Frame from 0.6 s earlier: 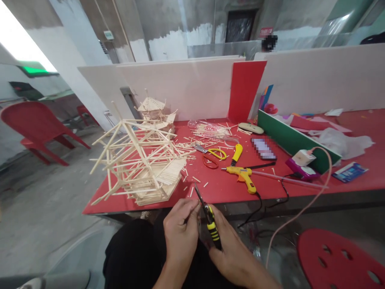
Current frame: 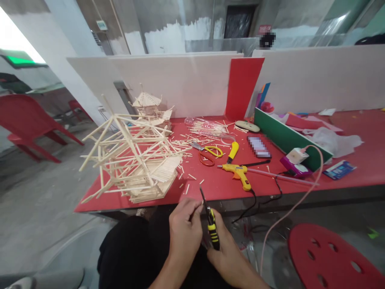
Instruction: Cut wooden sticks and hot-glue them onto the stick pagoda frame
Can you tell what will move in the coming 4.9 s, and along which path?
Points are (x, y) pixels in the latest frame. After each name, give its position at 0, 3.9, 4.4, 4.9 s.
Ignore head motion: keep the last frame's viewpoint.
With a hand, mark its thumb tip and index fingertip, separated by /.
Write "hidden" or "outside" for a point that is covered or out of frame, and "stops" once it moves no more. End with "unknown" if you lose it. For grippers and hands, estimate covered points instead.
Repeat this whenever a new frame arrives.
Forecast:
yellow and black pliers: (211, 220) hidden hidden (207, 199)
short wooden stick: (200, 205) (196, 182) stops
left hand: (200, 206)/(207, 207) (199, 185)/(203, 181) (198, 186)/(202, 184) (199, 188)/(206, 190)

